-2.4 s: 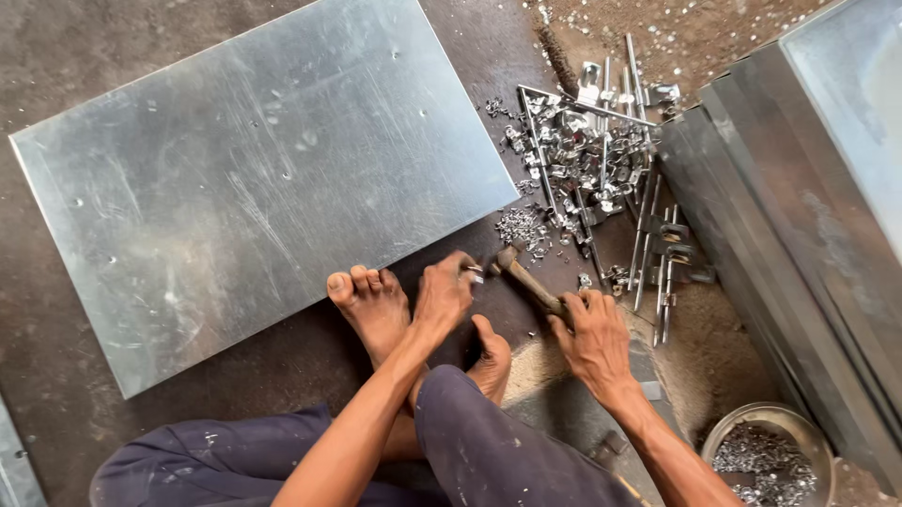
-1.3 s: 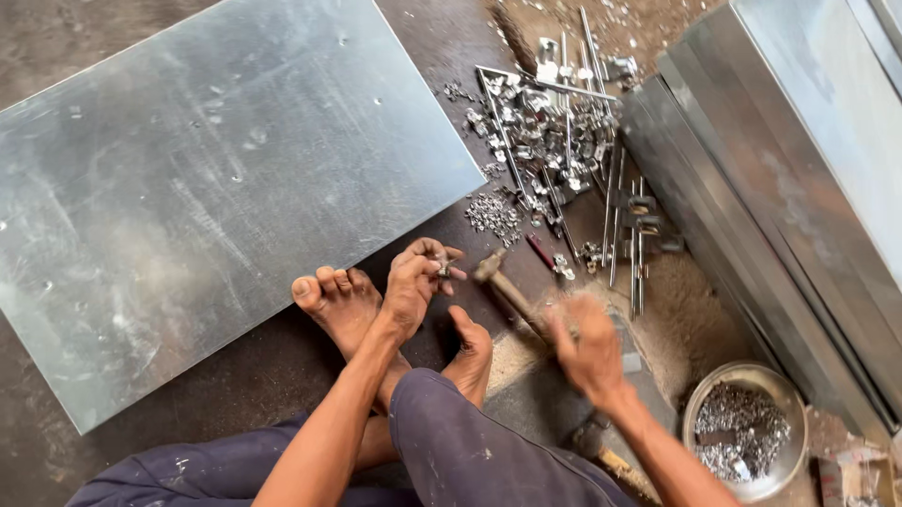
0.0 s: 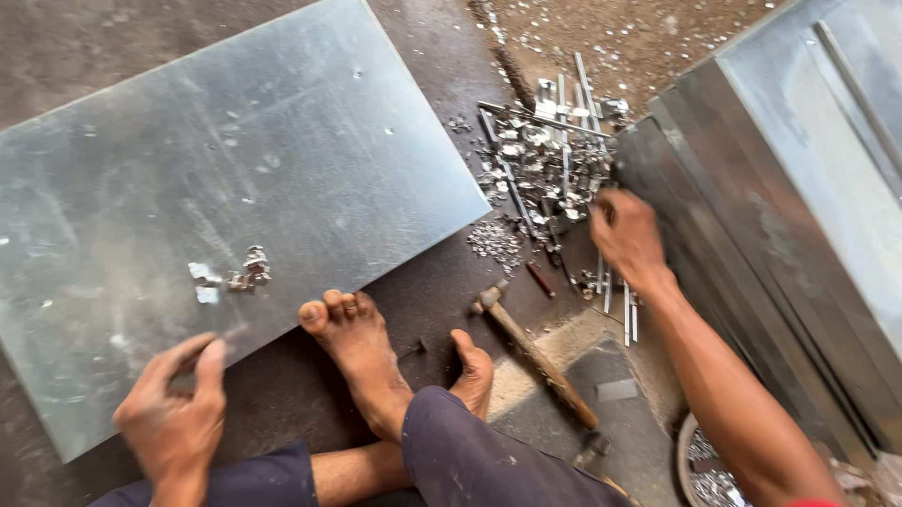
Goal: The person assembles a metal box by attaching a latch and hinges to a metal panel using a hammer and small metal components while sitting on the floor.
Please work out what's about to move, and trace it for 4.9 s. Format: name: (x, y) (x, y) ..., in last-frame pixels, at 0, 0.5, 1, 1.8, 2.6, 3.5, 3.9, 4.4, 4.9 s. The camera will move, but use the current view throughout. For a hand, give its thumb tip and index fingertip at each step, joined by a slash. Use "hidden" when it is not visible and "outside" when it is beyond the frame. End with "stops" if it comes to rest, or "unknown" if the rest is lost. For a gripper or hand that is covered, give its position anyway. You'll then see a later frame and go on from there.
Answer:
latch rod with chrome hasp: (606, 261) (608, 257) (398, 207) (295, 327) (263, 267) (245, 285) (229, 295) stops
small chrome latch catch: (206, 282) (190, 284) (184, 296) hidden hidden hidden hidden hidden hidden
small chrome saddle bracket: (255, 263) (255, 263) (255, 263) (253, 258) (210, 279) (264, 247) (244, 263) (241, 264) (241, 248)
small chrome saddle bracket: (240, 280) (240, 280) (240, 280) hidden (283, 277) (269, 300) (282, 305) (279, 301) (273, 305)
left hand: (212, 340)/(207, 339) (231, 302)/(219, 287) (177, 305)/(170, 288) (231, 269)/(241, 255) (209, 292)/(196, 261) (210, 342)/(190, 318) (248, 329)/(239, 314) (245, 323)/(235, 310) (221, 245)/(193, 237)
right hand: (592, 206)/(594, 194) (616, 267)/(634, 254) (419, 245)/(414, 241) (332, 305)/(340, 327) (313, 273)/(302, 286) (293, 278)/(291, 267) (298, 286)/(269, 272) (302, 272)/(264, 270) (288, 286)/(253, 271)

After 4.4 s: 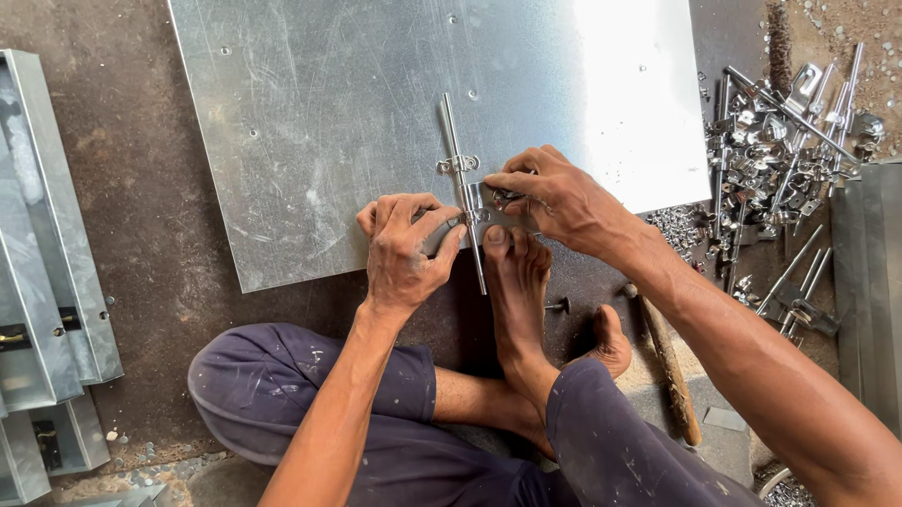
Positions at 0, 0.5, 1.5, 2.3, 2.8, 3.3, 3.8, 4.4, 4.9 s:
red marking pen: (699, 285) (699, 285) (654, 234) (510, 217) (482, 217) (478, 216) (475, 102) (466, 103) (478, 100)
small chrome saddle bracket: (458, 165) (459, 148) (451, 116) stops
left hand: (460, 230)/(458, 214) (455, 139)/(433, 121) (473, 206)/(445, 94) stops
right hand: (523, 198)/(488, 182) (507, 208)/(483, 179) (640, 238)/(643, 217) (495, 230)/(493, 210) (476, 232)/(468, 212) (473, 231)/(467, 212) (474, 102)/(473, 92) (459, 111)/(456, 101) (469, 104)/(467, 97)

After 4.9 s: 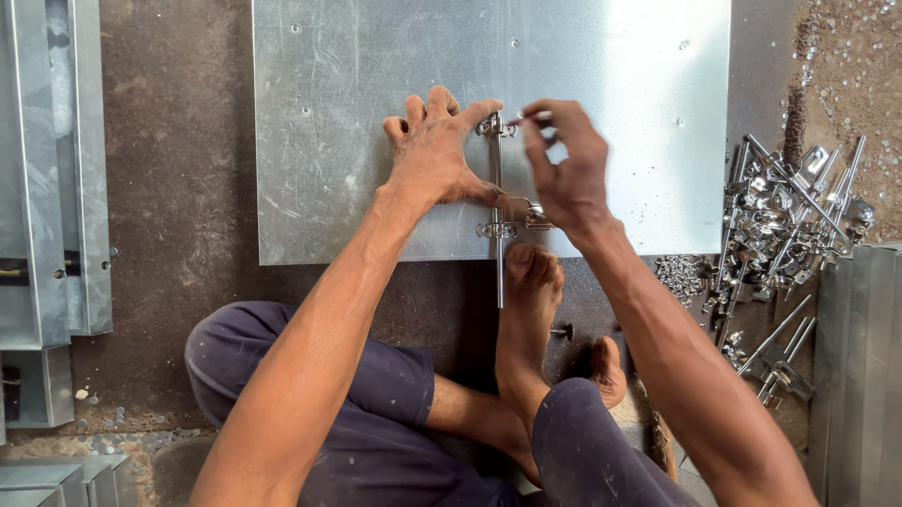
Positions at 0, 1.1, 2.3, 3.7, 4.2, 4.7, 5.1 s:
large galvanized metal panel: (490, 104) (490, 104) (490, 104) (526, 140) (570, 159) (592, 166) (607, 201)
latch rod with chrome hasp: (499, 208) (520, 200) (516, 200) (524, 392) stops
red marking pen: (530, 120) (598, 222) (588, 226) (587, 306) stops
flat-headed steel punch: (562, 331) (562, 331) (562, 331) (562, 331) (562, 331) (562, 331) (548, 294)
small chrome latch catch: hidden (550, 215) (546, 215) (615, 285) stops
left hand: (504, 215)/(496, 111) (507, 209)/(500, 185) (538, 232)/(541, 206) (379, 230)/(395, 243) (425, 259)/(432, 263) (423, 271)/(430, 281) (562, 343)/(566, 330)
right hand: (526, 122)/(525, 114) (596, 224)/(594, 210) (568, 214)/(570, 199) (708, 240)/(688, 249) (682, 243)/(674, 262) (681, 256)/(665, 260) (655, 384)/(681, 371)

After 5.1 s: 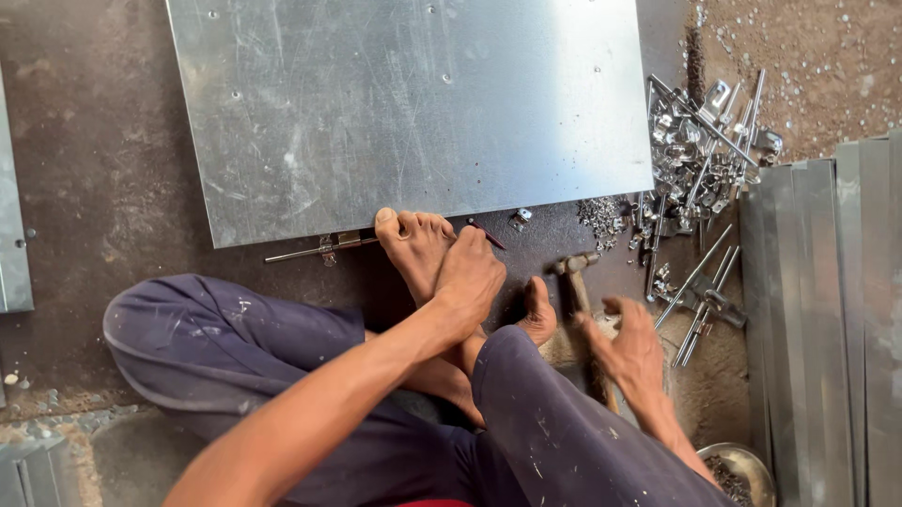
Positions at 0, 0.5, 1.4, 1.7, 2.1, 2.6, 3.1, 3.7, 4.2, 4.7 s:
wooden-handled ball-peen hammer: (589, 331) (585, 281) (551, 253) (552, 238) (585, 281) (591, 228) (499, 250) (565, 243) (570, 266) (527, 240)
flat-headed steel punch: (458, 235) (407, 162) (412, 176) (416, 181) (422, 189) (419, 183) (426, 198) (449, 183) stops
left hand: (484, 285)/(487, 272) (429, 174)/(430, 148) (423, 186)/(422, 173) (423, 187)/(422, 176) (426, 195)/(422, 184) (423, 192)/(422, 180) (418, 194)/(423, 182) (455, 195)/(449, 181) stops
right hand: (581, 317)/(607, 303) (589, 345)/(601, 310) (568, 305)/(565, 279) (572, 301)/(580, 261) (590, 329)/(599, 300) (600, 299)/(596, 275) (535, 306)/(536, 271) (582, 308)/(585, 282) (581, 303)/(587, 278) (556, 296)/(557, 270)

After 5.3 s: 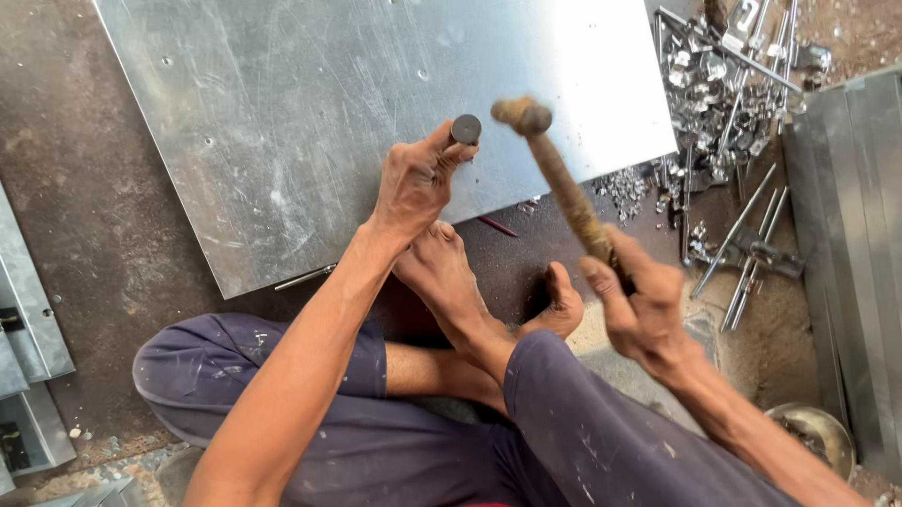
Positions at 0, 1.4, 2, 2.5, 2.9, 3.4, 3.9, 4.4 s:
wooden-handled ball-peen hammer: (571, 197) (623, 247) (615, 187) (473, 186) (446, 188) (544, 157) (471, 177) (460, 177)
large galvanized metal panel: (395, 82) (395, 82) (382, 92) (390, 108) (377, 119) stops
flat-headed steel punch: (464, 135) (488, 165) (165, 191) (132, 254) (231, 136) (350, 124) (324, 110) (383, 122)
left hand: (471, 151)/(468, 137) (483, 175)/(488, 151) (187, 178)/(176, 169) (161, 253)/(162, 258) (251, 135)/(277, 132) (366, 138)/(365, 119) (358, 120)/(360, 113) (396, 126)/(395, 117)
right hand: (591, 258)/(590, 252) (632, 294)/(633, 270) (621, 255)/(620, 253) (499, 247)/(512, 214) (477, 242)/(483, 215) (529, 240)/(522, 213) (503, 247)/(503, 212) (498, 243)/(498, 215)

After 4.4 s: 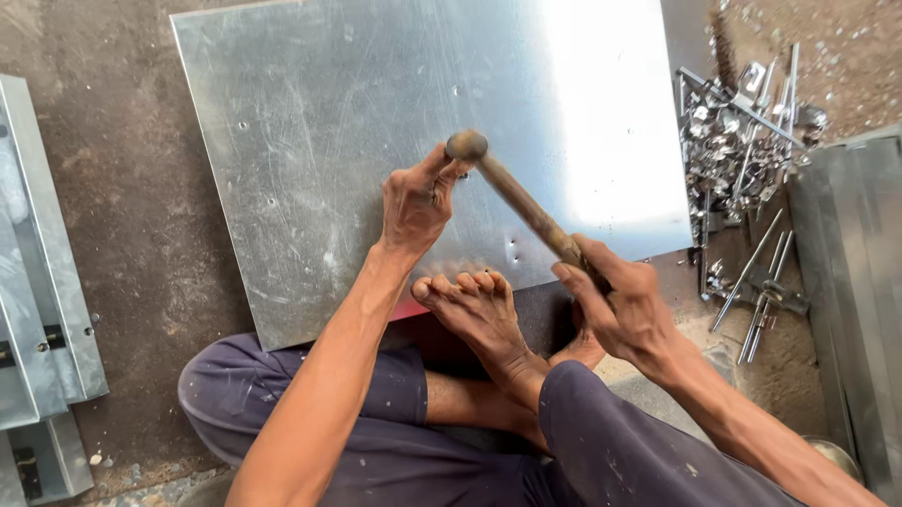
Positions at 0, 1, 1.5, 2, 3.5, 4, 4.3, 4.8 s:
wooden-handled ball-peen hammer: (528, 211) (642, 335) (642, 323) stops
latch rod with chrome hasp: hidden hidden (402, 302) (404, 290) (313, 277) stops
flat-headed steel punch: (458, 158) hidden hidden hidden (505, 315) stops
small chrome saddle bracket: hidden hidden hidden (376, 298) (465, 214) (476, 240) (475, 245) (457, 159)
small chrome saddle bracket: hidden hidden (450, 291) (385, 253) (385, 253) (385, 253) (385, 253) hidden
left hand: (465, 162)/(463, 153) (393, 337)/(397, 325) (406, 295)/(359, 250) (390, 315)/(378, 272) (465, 245)/(468, 219) (467, 265)/(467, 244) (466, 267)/(464, 247) (433, 163)/(433, 160)
right hand: (565, 273)/(562, 247) (659, 346)/(678, 320) (641, 231)/(637, 215) (617, 204)/(622, 191) (481, 242)/(478, 232) (492, 230)/(483, 226) (478, 234)/(475, 226) (474, 155)/(475, 141)

